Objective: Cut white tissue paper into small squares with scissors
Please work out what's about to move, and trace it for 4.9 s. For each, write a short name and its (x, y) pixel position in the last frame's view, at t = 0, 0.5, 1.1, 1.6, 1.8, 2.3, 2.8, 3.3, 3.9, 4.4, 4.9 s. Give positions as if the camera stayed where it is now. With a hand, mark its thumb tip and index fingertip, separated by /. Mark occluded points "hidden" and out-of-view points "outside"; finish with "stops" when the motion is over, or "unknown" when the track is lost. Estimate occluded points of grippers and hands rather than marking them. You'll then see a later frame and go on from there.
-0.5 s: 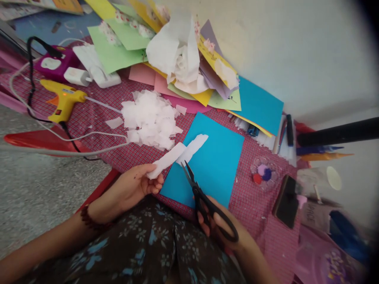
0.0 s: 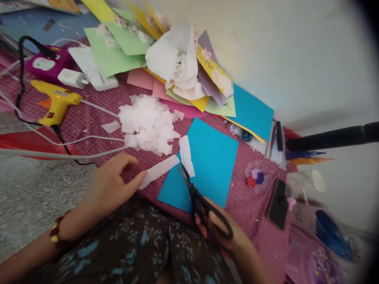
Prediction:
black scissors: (197, 197) (197, 195) (191, 191) (189, 188) (192, 194) (180, 183) (182, 198) (170, 177) (169, 161) (169, 152) (174, 146)
wide white tissue strip: hidden hidden hidden (132, 163) (134, 166) (130, 156) (117, 166) (118, 167) (127, 151) (126, 141) (125, 128)
left hand: (148, 174)/(141, 174) (169, 170)/(174, 155) (159, 160)/(159, 162) (145, 150)/(149, 150) (149, 161)/(154, 163) (138, 158)/(147, 157) (124, 158)/(140, 143) (124, 166)/(154, 148) (133, 150)/(157, 143) (132, 133)/(133, 138) (131, 117)/(132, 125)
right hand: (211, 212)/(195, 206) (211, 205)/(196, 205) (204, 198)/(188, 197) (203, 200)/(188, 199) (204, 213)/(189, 203) (189, 202)/(178, 188) (178, 210)/(176, 196) (176, 196)/(166, 174) (175, 173)/(166, 164) (176, 160)/(168, 158) (181, 159)/(170, 150)

